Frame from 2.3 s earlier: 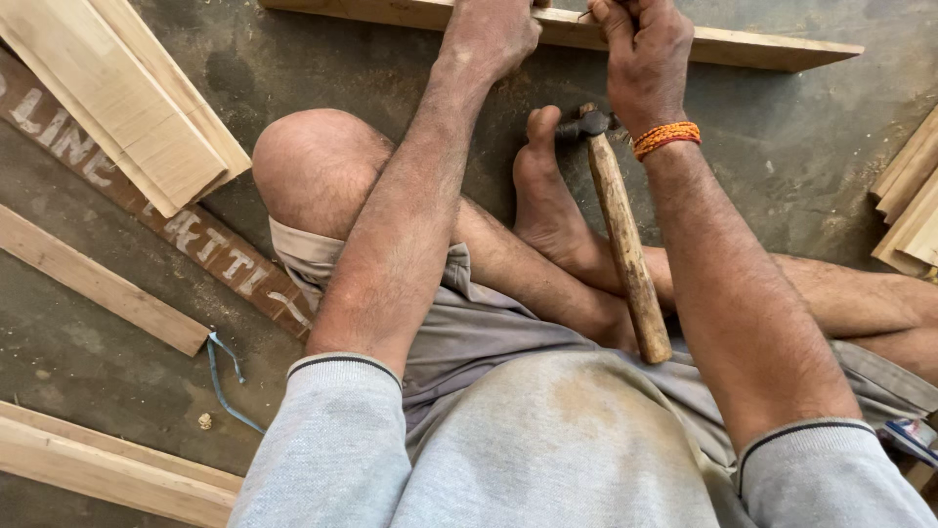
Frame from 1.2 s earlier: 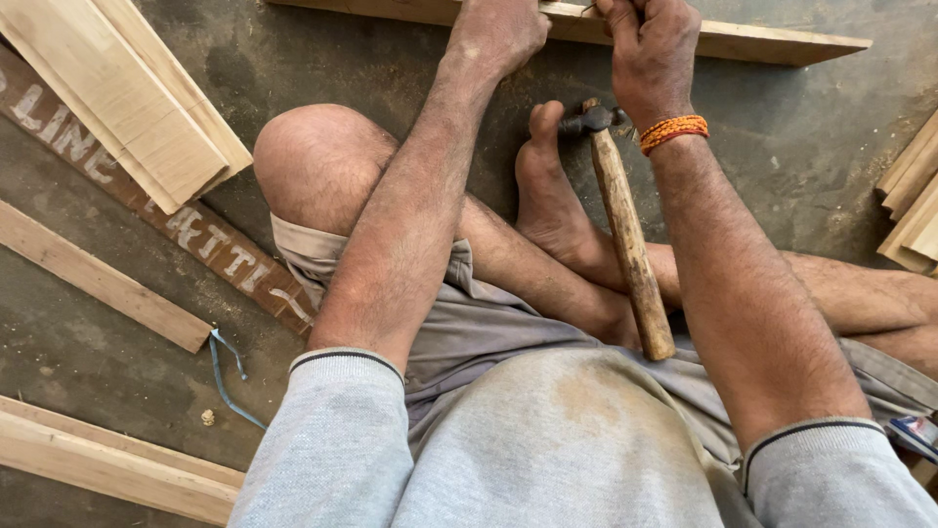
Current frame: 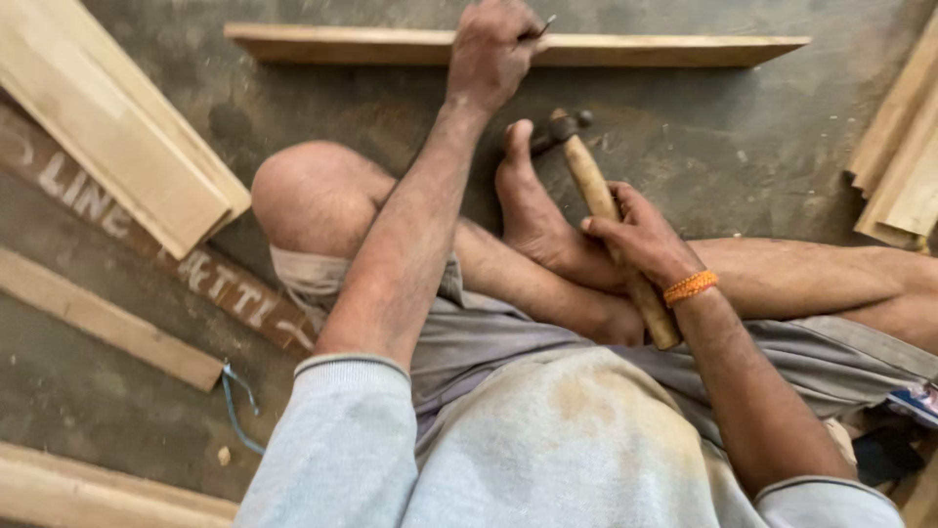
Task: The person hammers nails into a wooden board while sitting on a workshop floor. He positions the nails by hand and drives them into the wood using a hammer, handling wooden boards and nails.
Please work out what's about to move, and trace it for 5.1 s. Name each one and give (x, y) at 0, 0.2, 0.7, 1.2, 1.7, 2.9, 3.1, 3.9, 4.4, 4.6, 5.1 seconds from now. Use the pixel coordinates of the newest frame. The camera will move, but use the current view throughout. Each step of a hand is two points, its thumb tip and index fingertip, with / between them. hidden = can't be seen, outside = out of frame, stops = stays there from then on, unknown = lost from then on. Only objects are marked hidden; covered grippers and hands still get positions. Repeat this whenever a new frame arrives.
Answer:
long wooden board with angled ends: (519, 48) (520, 50) (525, 46) (529, 48) (539, 42) (535, 45) (527, 47) (484, 54) (490, 46) (394, 20) (334, 14)
wooden-handled hammer: (613, 223) (629, 193) (641, 91) (626, 126) (605, 223) (599, 232) stops
long dark nail: (547, 23) (540, 28) (538, 25) (541, 24) (545, 22) (545, 33) (540, 31) (762, 192) (756, 181) hidden hidden
left hand: (548, 41)/(534, 35) (543, 40)/(531, 40) (541, 37)/(531, 38) (538, 44)/(527, 41) (537, 63)/(519, 28) (508, 40)/(506, 36) (516, 43)/(505, 38) (482, 66)/(470, 45) (570, 49)/(582, 44) (478, 36)/(497, 30) (572, 59)/(574, 45)
right hand: (585, 222)/(594, 187) (611, 206)/(632, 142) (611, 121)/(668, 21) (598, 136)/(634, 36) (586, 186)/(612, 143) (558, 14)/(561, 18) (553, 4)/(552, 8) (800, 179)/(797, 180) (758, 182)/(786, 162) (734, 176)/(750, 163) (633, 45)/(639, 45)

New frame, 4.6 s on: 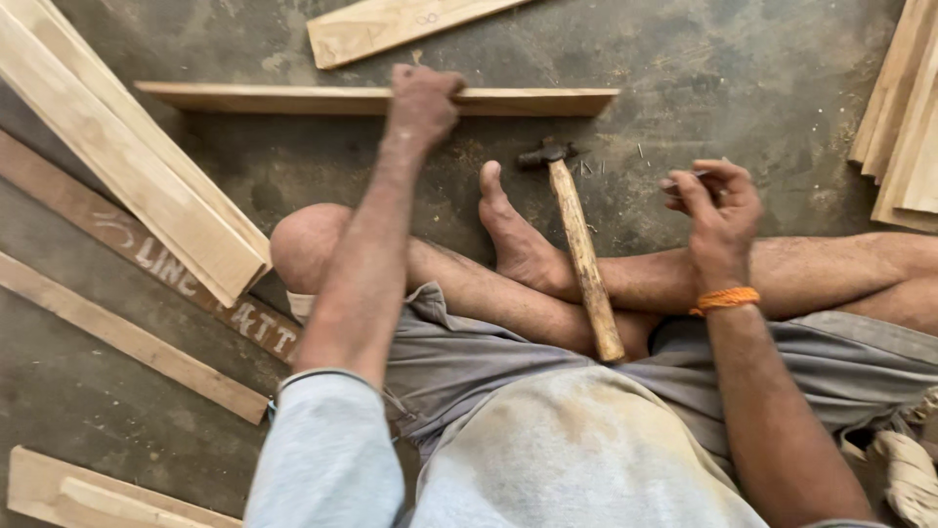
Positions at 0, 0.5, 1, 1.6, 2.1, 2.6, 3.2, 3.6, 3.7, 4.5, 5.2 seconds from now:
long wooden board with angled ends: (378, 100) (327, 105) (412, 106) (427, 110) (437, 111) (441, 110) (433, 107) (430, 106) (432, 107) (439, 107) (381, 96)
left hand: (447, 99)/(463, 91) (521, 101)/(521, 90) (521, 98)/(521, 90) (522, 103)/(520, 95) (524, 99)/(513, 95) (526, 100)/(505, 100) (541, 104)/(528, 87) (539, 98)/(531, 90) (541, 99)/(531, 92) (544, 97)/(534, 93) (545, 89)/(536, 89)
right hand: (685, 175)/(699, 160) (557, 81)/(563, 80) (540, 79)/(544, 79) (540, 77)/(541, 83) (545, 79)/(545, 81) (545, 79)/(546, 85) (547, 78)/(549, 86) (547, 77)/(550, 85) (548, 78)/(551, 87) (547, 73)/(552, 85) (544, 225)/(567, 185)

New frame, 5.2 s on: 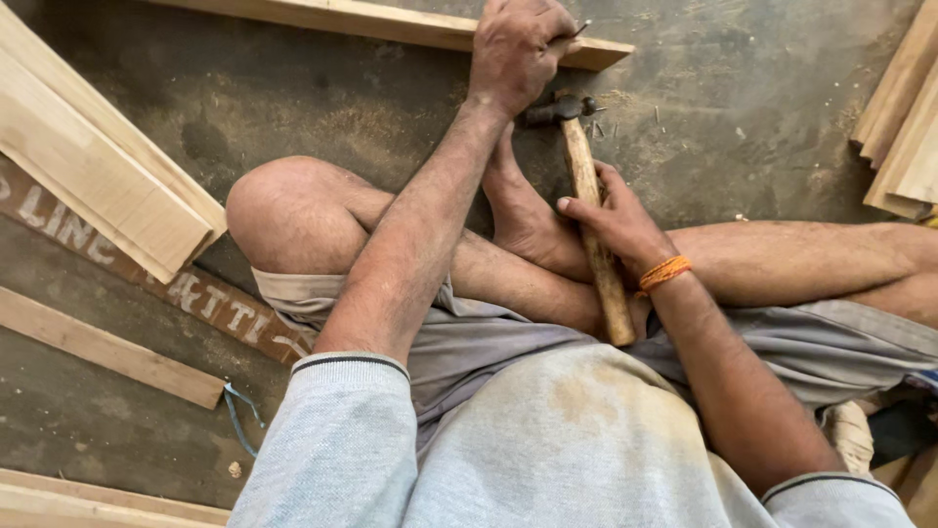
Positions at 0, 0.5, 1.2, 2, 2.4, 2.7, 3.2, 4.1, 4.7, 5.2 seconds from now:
long wooden board with angled ends: (374, 21) (317, 15) (309, 8) (342, 9) (336, 13) (334, 11) (355, 11) (481, 37) (425, 5) (384, 33)
wooden-handled hammer: (592, 220) (679, 143) (669, 132) (601, 251) stops
long dark nail: (582, 28) (578, 30) (575, 30) (578, 37) (577, 47) (636, 87) (710, 137) (707, 142) stops
small thin nail: hidden hidden hidden hidden hidden hidden hidden hidden (626, 123) (649, 126)
left hand: (579, 39)/(567, 37) (580, 42)/(570, 38) (573, 42)/(565, 40) (526, 40)/(530, 33) (523, 44)/(529, 42) (518, 36)/(530, 39) (539, 58)/(529, 46) (513, 111)/(533, 45) (548, 44)/(542, 29) (527, 64)/(520, 44)
right hand: (558, 200)/(583, 155) (651, 152)/(718, 66) (643, 142)/(682, 38) (592, 137)/(622, 81) (594, 21)/(595, 30) (573, 30)/(581, 37) (731, 101)/(734, 96) (692, 97)/(683, 105) (622, 139)/(623, 121) (652, 126)/(657, 120)

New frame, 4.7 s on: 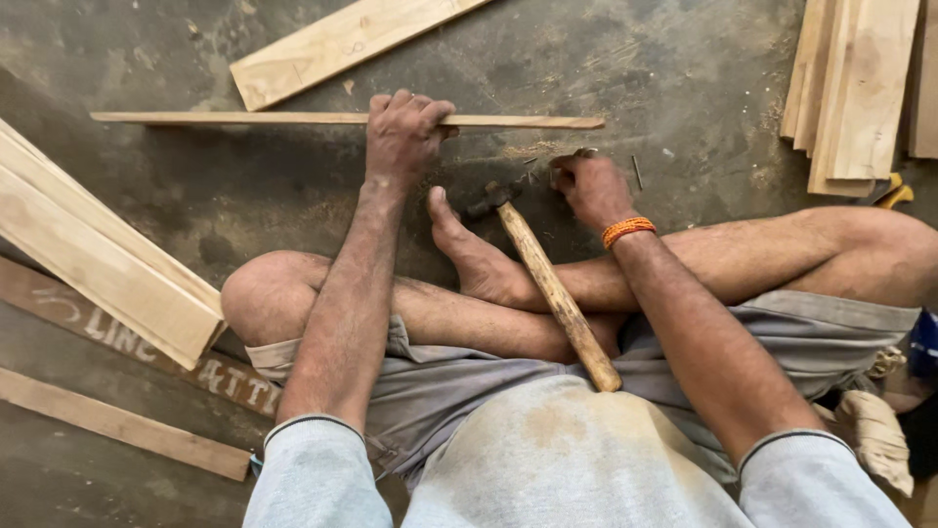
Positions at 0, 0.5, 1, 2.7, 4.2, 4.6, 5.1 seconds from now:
long wooden board with angled ends: (349, 119) (331, 143) (312, 147) (387, 140) (327, 150) (330, 147) (329, 141)
wooden-handled hammer: (553, 286) (553, 286) (553, 286) (553, 286) (604, 263) (594, 200) (592, 174)
small thin nail: (557, 166) (569, 166) (535, 108) (523, 105) (521, 111) (525, 107) (528, 104)
left hand: (457, 122)/(449, 112) (452, 139)/(443, 125) (458, 128)/(449, 117) (512, 120)/(493, 114) (527, 105)/(522, 105) stops
right hand: (557, 180)/(555, 165) (570, 166)/(574, 160) (539, 106)/(540, 105) (528, 105)/(531, 105) (576, 260)/(593, 185) (579, 225)/(613, 149) (573, 197)/(603, 123)

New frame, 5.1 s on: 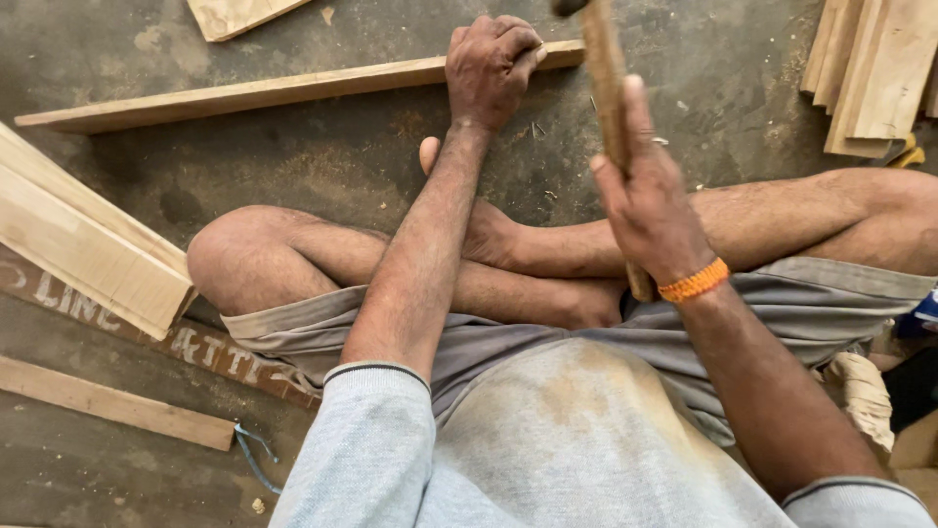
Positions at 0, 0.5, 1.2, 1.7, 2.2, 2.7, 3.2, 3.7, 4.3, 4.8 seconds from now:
wooden-handled hammer: (616, 132) (608, 141) (626, 140) (625, 138) (627, 119) (620, 121) (622, 132) (606, 139) (614, 124) (569, 258)
left hand: (542, 46)/(535, 50) (538, 48)/(532, 47) (520, 60)/(502, 43) (513, 56)/(497, 51) (518, 52)/(496, 48) (520, 55)/(500, 48) (523, 53)/(501, 45) (519, 50)/(500, 44) (515, 48)/(499, 46) (437, 75)/(436, 56)
right hand: (593, 158)/(639, 71) (591, 162)/(632, 73) (609, 167)/(651, 80) (610, 155)/(637, 61) (611, 141)/(640, 53) (609, 155)/(625, 75) (613, 155)/(624, 69) (598, 159)/(587, 85) (597, 153)/(619, 69) (554, 251)/(556, 202)

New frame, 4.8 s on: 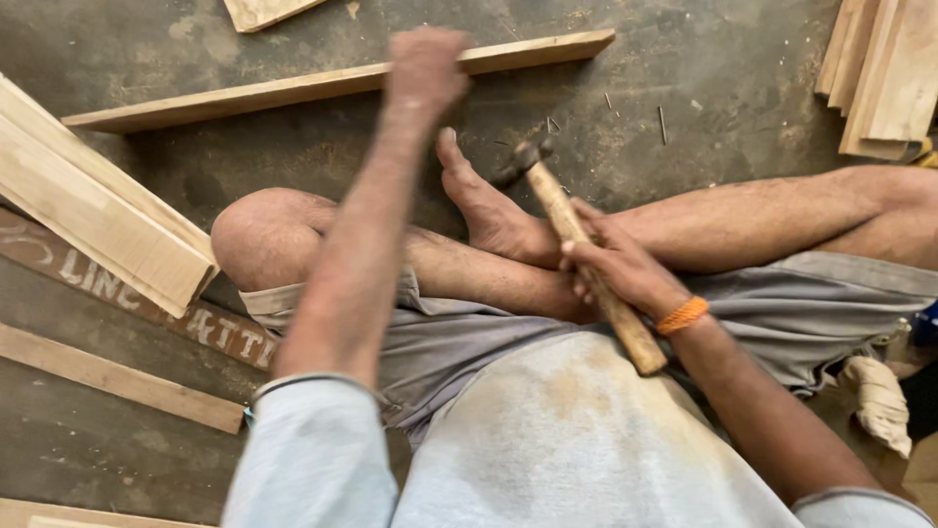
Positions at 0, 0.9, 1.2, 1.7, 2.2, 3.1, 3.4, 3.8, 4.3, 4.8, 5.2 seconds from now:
long wooden board with angled ends: (344, 84) (429, 72) (445, 63) (464, 69) (468, 63) (462, 67) (462, 68) (465, 67) stops
small thin nail: hidden hidden (599, 121) (566, 153) (536, 79) (489, 48) stops
left hand: (459, 72)/(459, 54) (425, 91)/(413, 67) (394, 72)/(400, 65) (456, 79)/(439, 62) (463, 72)/(449, 54) (473, 67)/(459, 60) (472, 67)/(460, 59) (475, 67)/(462, 57) (476, 64)/(462, 57) (489, 49)/(485, 46) (485, 54)/(484, 50)
right hand: (569, 244)/(572, 197) (596, 111)/(614, 104) (603, 127)/(616, 110) (576, 150)/(572, 138) (537, 83)/(536, 74) (497, 45)/(495, 37) (497, 46)/(494, 40) (497, 46)/(494, 42) (496, 44)/(495, 38) (493, 45)/(488, 34) (492, 60)/(506, 40)

